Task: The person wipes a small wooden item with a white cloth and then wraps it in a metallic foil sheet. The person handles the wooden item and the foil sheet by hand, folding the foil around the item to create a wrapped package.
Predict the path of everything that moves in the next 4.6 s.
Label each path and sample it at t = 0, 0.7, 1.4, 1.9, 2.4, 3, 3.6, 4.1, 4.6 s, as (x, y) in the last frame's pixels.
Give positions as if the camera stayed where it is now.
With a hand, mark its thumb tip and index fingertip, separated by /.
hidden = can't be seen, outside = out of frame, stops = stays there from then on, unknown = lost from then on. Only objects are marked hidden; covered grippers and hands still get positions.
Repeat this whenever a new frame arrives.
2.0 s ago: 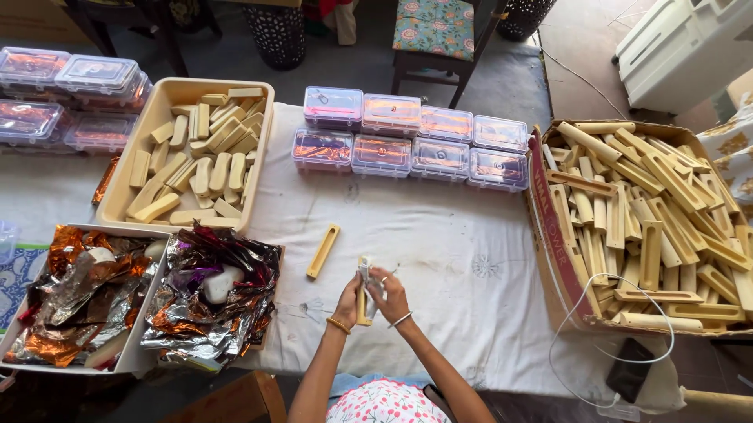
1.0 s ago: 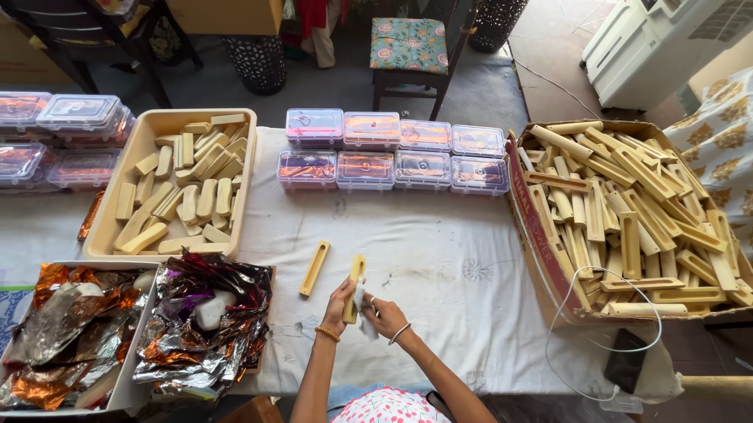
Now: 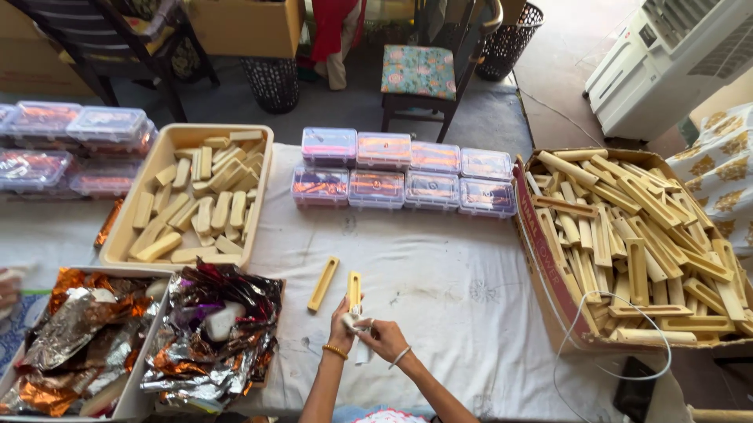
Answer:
slotted wooden holder: (354, 298) (373, 310) (387, 311) (399, 311) (392, 329) (385, 337) (393, 310) (406, 339) (394, 314)
white wiping cloth: (356, 328) (373, 310) (397, 286) (410, 304) (400, 306) (392, 322) (379, 332) (393, 355) (404, 304)
left hand: (346, 295)/(358, 289) (361, 308)/(371, 324) (389, 328)/(387, 304) (388, 311)/(406, 323) (387, 325)/(392, 351) (379, 333)/(377, 356) (381, 334)/(378, 348) (394, 360)/(386, 373) (369, 324)/(376, 346)
right hand: (359, 334)/(358, 319) (376, 306)/(381, 290) (403, 271)/(398, 274) (421, 288)/(398, 287) (394, 286)/(392, 295) (392, 301)/(395, 309) (378, 306)/(377, 318) (392, 332)/(391, 344) (414, 279)/(409, 283)

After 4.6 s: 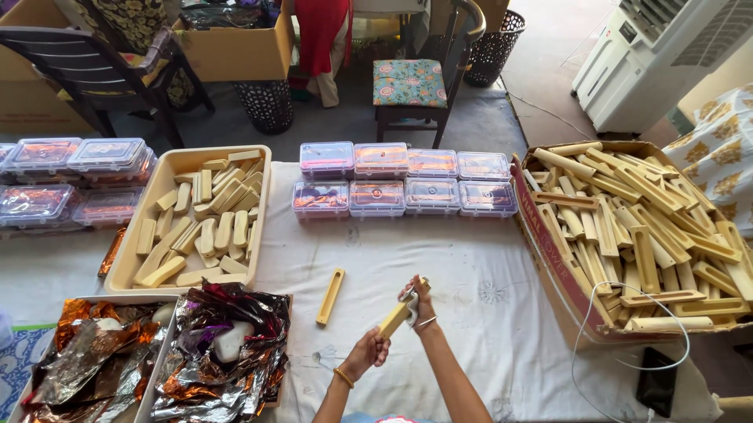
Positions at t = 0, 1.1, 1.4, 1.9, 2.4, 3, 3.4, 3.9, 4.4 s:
slotted wooden holder: (401, 313) (406, 308) (406, 304) (400, 316) (412, 305) (381, 296) (392, 293) (395, 301) (400, 302)
white wiping cloth: (411, 302) (416, 299) (421, 294) (420, 307) (421, 303) (380, 302) (393, 290) (405, 306) (417, 291)
left hand: (378, 325)/(386, 347) (392, 328)/(393, 334) (381, 318)/(396, 330) (393, 327)/(391, 327) (392, 321)/(400, 332) (376, 316)/(365, 304) (382, 322)/(376, 299) (385, 328)/(379, 305) (386, 328)/(381, 304)
right hand: (418, 276)/(413, 282) (417, 270)/(418, 280) (422, 270)/(421, 282) (417, 282)/(408, 291) (441, 281)/(429, 276) (385, 299)/(369, 294) (395, 289)/(422, 266) (411, 286)/(409, 288) (416, 288)/(416, 288)

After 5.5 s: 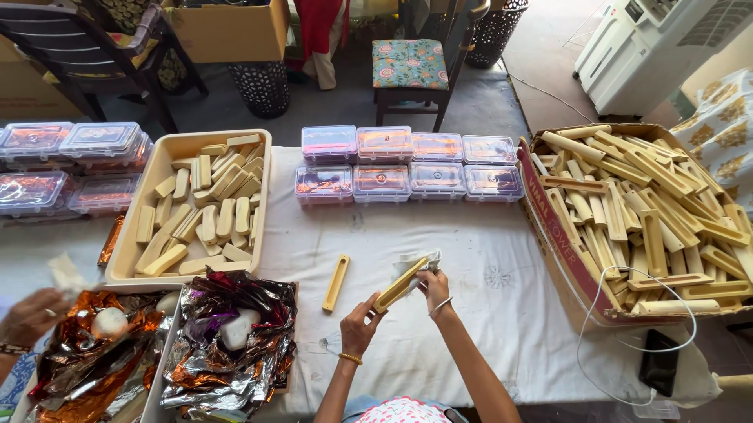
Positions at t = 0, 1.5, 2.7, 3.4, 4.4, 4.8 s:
slotted wooden holder: (400, 284) (373, 299) (376, 297) (377, 294) (375, 295) (397, 309)
white wiping cloth: (416, 269) (391, 304) (394, 307) (383, 295) (400, 297) (412, 284)
left hand: (386, 312)/(378, 289) (359, 294)/(352, 290) (367, 295)/(363, 296) (378, 298)/(372, 287) (358, 296)/(356, 296) (389, 321)/(380, 319)
right hand: (420, 271)/(421, 267) (390, 307)/(395, 289) (392, 309)/(394, 298) (391, 300)/(394, 290) (402, 296)/(402, 279) (424, 285)/(417, 283)

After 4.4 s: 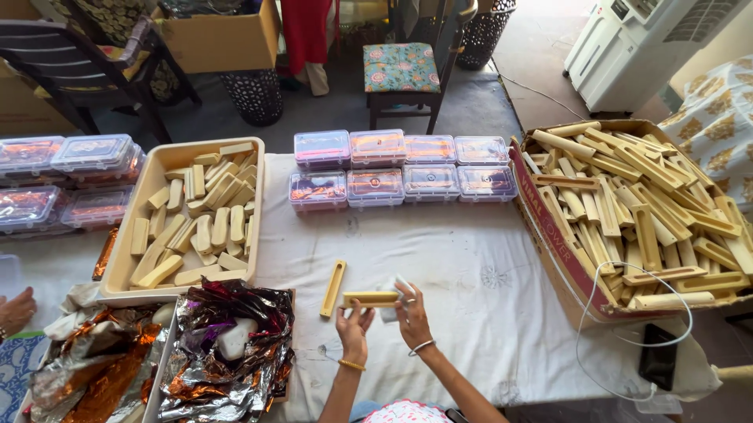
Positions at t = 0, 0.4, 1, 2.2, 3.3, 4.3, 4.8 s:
slotted wooden holder: (372, 300) (394, 313) (391, 309) (387, 300) (389, 300) (408, 302) (399, 320)
white wiping cloth: (397, 301) (409, 288) (388, 277) (399, 281) (396, 302) (400, 319) (414, 304)
left hand: (355, 301)/(353, 301) (386, 326)/(378, 324) (387, 324)/(397, 336) (392, 327)/(394, 328) (391, 320)/(399, 342) (395, 331)/(399, 347) (381, 323)/(383, 344)
right hand: (398, 300)/(399, 283) (421, 289)/(414, 287) (399, 279)/(394, 277) (399, 283)/(407, 266) (419, 292)/(391, 296) (396, 298)/(393, 307) (423, 281)/(418, 286)

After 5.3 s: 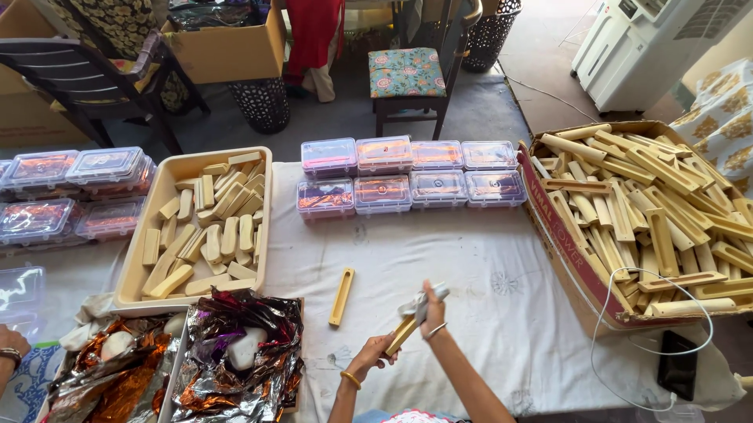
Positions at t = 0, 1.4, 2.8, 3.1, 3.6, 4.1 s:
slotted wooden holder: (406, 329) (419, 344) (384, 328) (391, 323) (383, 327) (389, 323)
white wiping cloth: (419, 305) (400, 336) (400, 328) (381, 324) (396, 317) (408, 325)
left hand: (394, 331)/(397, 351) (395, 329)/(393, 325) (370, 322)/(361, 322) (370, 325)/(367, 320) (365, 326)/(366, 323) (373, 327)/(368, 316)
right hand: (427, 281)/(424, 290) (395, 345)/(402, 331) (417, 334)/(402, 316) (377, 348)/(376, 317) (394, 332)/(394, 307) (415, 326)/(409, 306)

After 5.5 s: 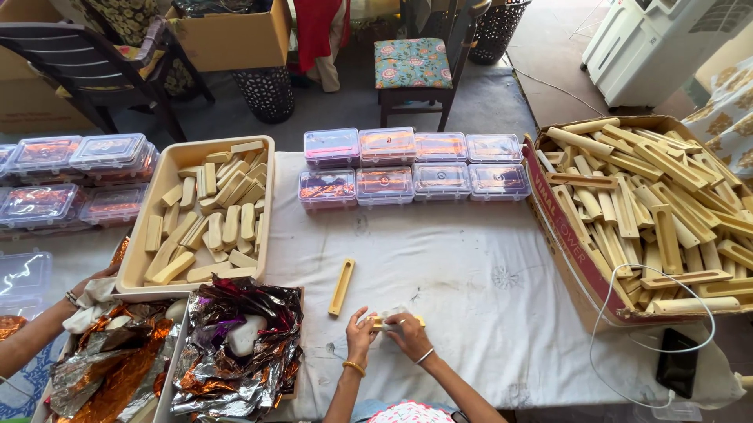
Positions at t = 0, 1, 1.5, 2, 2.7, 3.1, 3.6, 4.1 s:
slotted wooden holder: (397, 323) (390, 317) (385, 314) (385, 307) (385, 305) (385, 310) (374, 310) (379, 320)
white wiping cloth: (397, 317) (396, 310) (399, 310) (381, 303) (394, 301) (404, 306) (375, 312) (405, 333)
left hand: (371, 318)/(367, 307) (366, 319)/(373, 317) (375, 319)/(372, 314) (371, 312)/(367, 302) (365, 309)/(363, 298) (363, 306)/(362, 295) (367, 307)/(361, 290) (370, 314)/(366, 303)
right hand: (389, 332)/(388, 321) (398, 321)/(388, 311) (406, 309)/(400, 303) (394, 311)/(385, 297) (396, 308)/(390, 295) (413, 315)/(402, 303) (379, 325)/(373, 300) (412, 335)/(411, 316)

